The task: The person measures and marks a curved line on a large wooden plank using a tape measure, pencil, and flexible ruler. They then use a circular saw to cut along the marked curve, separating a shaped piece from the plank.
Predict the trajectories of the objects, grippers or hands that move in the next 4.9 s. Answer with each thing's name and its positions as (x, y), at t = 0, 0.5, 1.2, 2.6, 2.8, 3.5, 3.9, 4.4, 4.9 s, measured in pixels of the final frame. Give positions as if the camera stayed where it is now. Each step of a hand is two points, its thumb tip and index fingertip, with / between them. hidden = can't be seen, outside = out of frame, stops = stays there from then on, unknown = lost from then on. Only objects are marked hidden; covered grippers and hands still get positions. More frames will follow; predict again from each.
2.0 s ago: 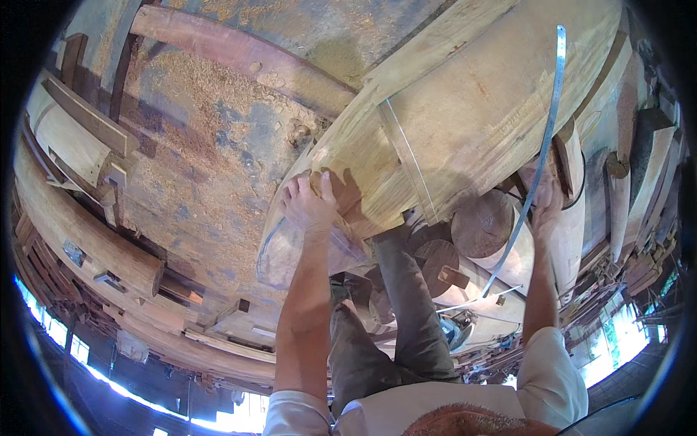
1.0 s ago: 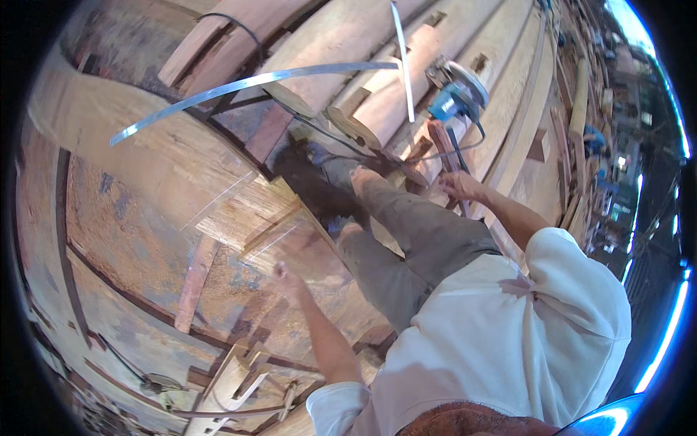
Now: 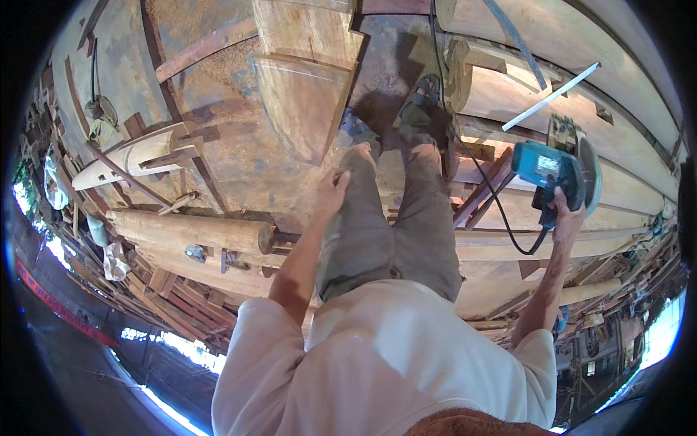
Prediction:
teal circular saw: (558, 169) (371, 127) (363, 106) (373, 97) (376, 97) (375, 94) (375, 96) (409, 123) (554, 152)
left hand: (347, 172)/(344, 170) (315, 158)/(313, 150) (420, 106)/(417, 101) (396, 102)/(345, 91) (396, 101)/(345, 89) (393, 101)/(343, 92) (395, 100)/(346, 90) (352, 159)/(327, 142) (325, 200)/(316, 194)
right hand: (559, 183)/(564, 180) (377, 167)/(378, 145) (356, 150)/(363, 130) (373, 152)/(374, 135) (373, 152)/(374, 136) (371, 148)/(371, 136) (372, 144)/(373, 129) (393, 155)/(408, 130) (543, 164)/(558, 158)

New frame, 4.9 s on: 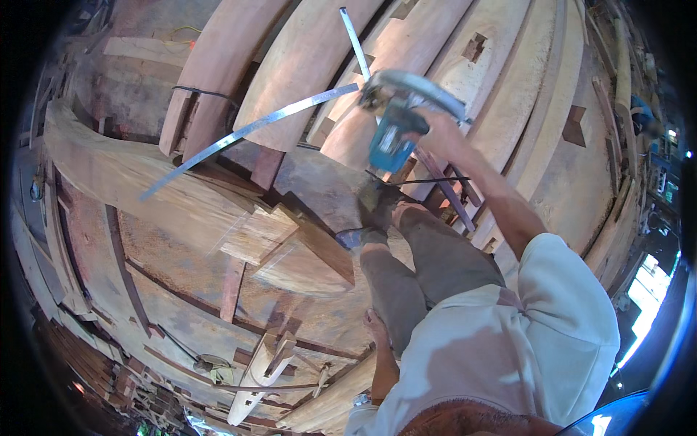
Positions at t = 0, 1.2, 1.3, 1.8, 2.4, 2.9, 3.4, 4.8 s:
teal circular saw: (405, 114) (422, 91) stops
orange power strip: hidden (194, 52) (194, 52) (194, 52) (205, 48) (155, 59) (287, 70) (367, 118)
black plug with cord: hidden (172, 85) (172, 85) (175, 80) (196, 72) (162, 63) (272, 72) (257, 178)
left hand: (372, 308)/(367, 308) (181, 138)/(178, 139) (171, 111)/(166, 114) (181, 74)/(181, 75) (223, 53)/(212, 65) (158, 65)/(164, 71) (299, 82)/(293, 93) (277, 207)/(266, 199)
right hand: (403, 140)/(408, 115) (291, 55)/(290, 43) (238, 37)/(236, 25) (218, 30)/(222, 19) (209, 35)/(215, 23) (202, 35)/(213, 27) (316, 100)/(316, 104) (252, 159)/(244, 168)

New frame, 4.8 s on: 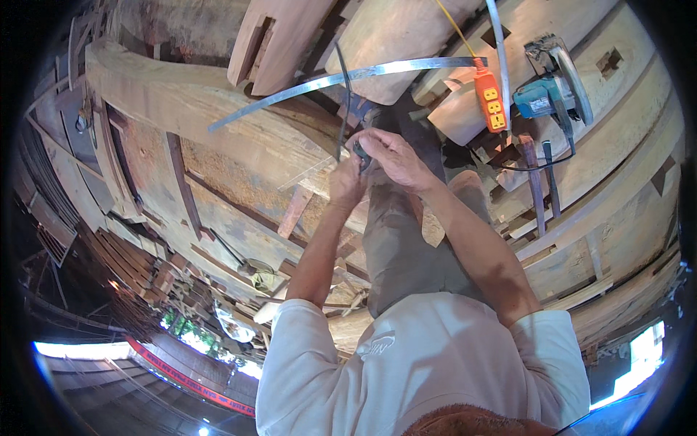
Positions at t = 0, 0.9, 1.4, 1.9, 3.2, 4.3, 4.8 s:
long flexible steel ruler: (340, 77) (340, 239) (364, 273) (359, 274) (388, 265) (398, 241) (375, 222)
black plug with cord: (360, 153) (348, 247) (358, 333) (553, 146) (492, 103) stops
left hand: (372, 172)/(361, 160) (322, 274)/(316, 266) (388, 293)/(381, 293) (384, 291)/(387, 290) (407, 296)/(409, 297) (412, 278)/(413, 279) (395, 276)/(394, 276)
right hand: (361, 141)/(348, 144) (354, 254)/(350, 254) (364, 321)/(366, 320) (555, 149)/(560, 141) (499, 106)/(497, 99) (503, 100)/(500, 93) (496, 105)/(491, 93)

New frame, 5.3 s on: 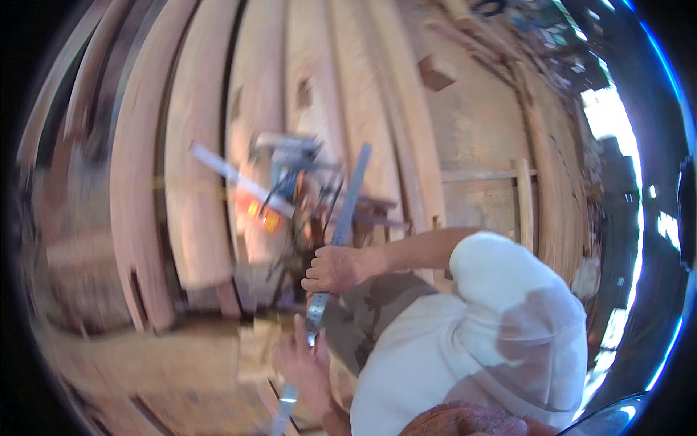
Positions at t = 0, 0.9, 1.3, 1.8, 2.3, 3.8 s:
teal circular saw: (290, 160) (284, 163) (289, 157) (292, 130) (279, 190) (302, 320)
long flexible steel ruler: (323, 289) (284, 244) stops
left hand: (322, 337)/(297, 324) (335, 346)/(335, 347) (350, 314)/(348, 315) (360, 336)/(358, 334) (348, 345)/(344, 343) (325, 319)/(314, 331)
right hand: (324, 284)/(307, 279) (305, 174)/(298, 161) (330, 167)/(322, 155) (292, 128)/(301, 127) (311, 201)/(303, 184) (332, 334)/(321, 323)

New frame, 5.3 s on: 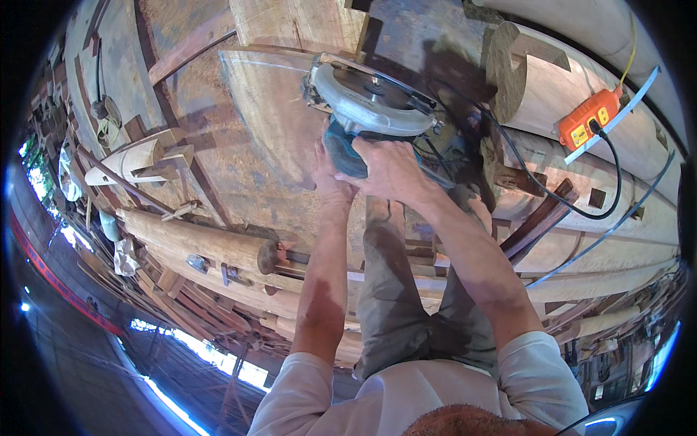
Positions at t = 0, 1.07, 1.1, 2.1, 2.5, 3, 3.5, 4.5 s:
teal circular saw: (368, 111) (369, 106) (370, 104) (368, 100) (366, 100) (363, 99) (361, 98) (355, 96)
left hand: (359, 154)/(324, 122) (368, 154)/(336, 122) (368, 154)/(337, 121) (370, 149)/(339, 117) (370, 152)/(337, 117) (369, 149)/(336, 116) (373, 150)/(333, 115) (363, 147)/(329, 115)
right hand: (340, 179)/(361, 156) (363, 178)/(381, 152) (363, 177)/(381, 151) (370, 172)/(389, 146) (369, 171)/(385, 146) (367, 171)/(384, 145) (363, 170)/(382, 145) (360, 170)/(377, 144)

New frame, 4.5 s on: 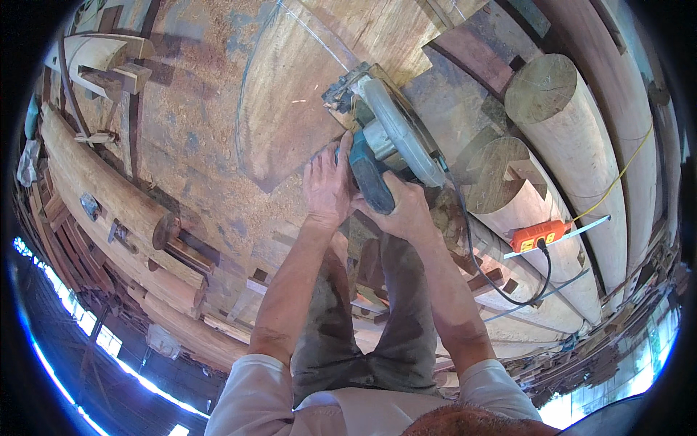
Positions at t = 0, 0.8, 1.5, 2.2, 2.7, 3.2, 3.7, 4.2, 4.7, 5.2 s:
teal circular saw: (382, 133) (380, 130) (375, 127) (372, 122) (369, 118) (365, 115) (359, 110) (356, 104) (349, 97) (342, 91)
left hand: (353, 179)/(346, 134) (345, 170)/(342, 131) (339, 166)/(337, 127) (337, 163)/(333, 122) (334, 160)/(330, 118) (329, 155)/(326, 114) (324, 150)/(321, 109) (319, 147)/(315, 104) (312, 138)/(310, 97) (305, 138)/(302, 91)
right hand: (355, 206)/(379, 188) (351, 205)/(376, 185) (347, 200)/(372, 182) (343, 198)/(368, 176) (340, 193)/(366, 175) (335, 191)/(362, 172) (330, 186)/(357, 167) (324, 179)/(351, 160) (317, 171)/(343, 150) (308, 163)/(338, 140)

